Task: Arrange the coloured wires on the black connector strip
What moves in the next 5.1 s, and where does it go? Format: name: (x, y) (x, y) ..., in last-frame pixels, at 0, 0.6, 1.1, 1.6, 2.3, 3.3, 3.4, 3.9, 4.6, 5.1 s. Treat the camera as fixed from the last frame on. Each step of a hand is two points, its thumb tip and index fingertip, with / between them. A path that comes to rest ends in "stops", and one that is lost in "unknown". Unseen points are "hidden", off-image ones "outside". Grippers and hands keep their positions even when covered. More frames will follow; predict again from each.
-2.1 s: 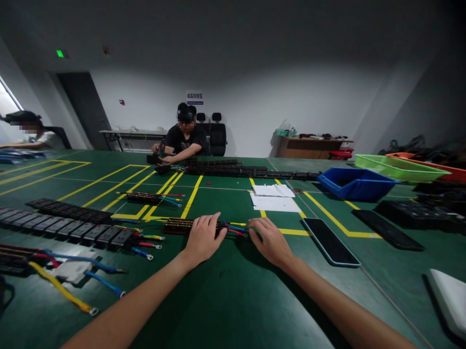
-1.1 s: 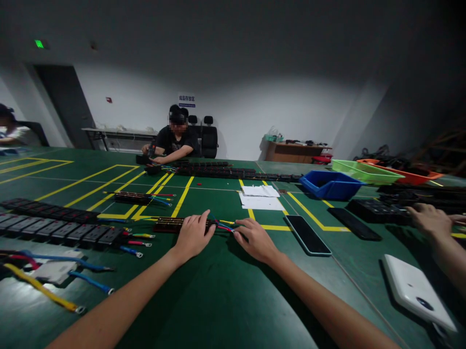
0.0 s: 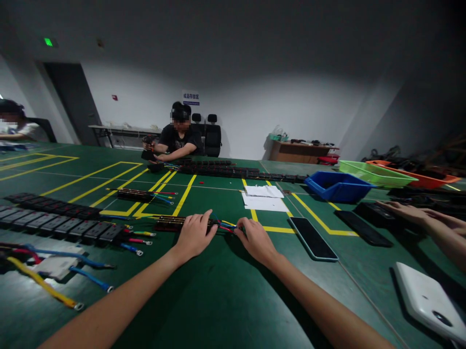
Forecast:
right hand: (236, 230)/(238, 229) (235, 233)/(236, 238) (237, 232)/(235, 235) (237, 231)/(234, 232) (238, 230)/(236, 232) (240, 229)/(237, 226) stops

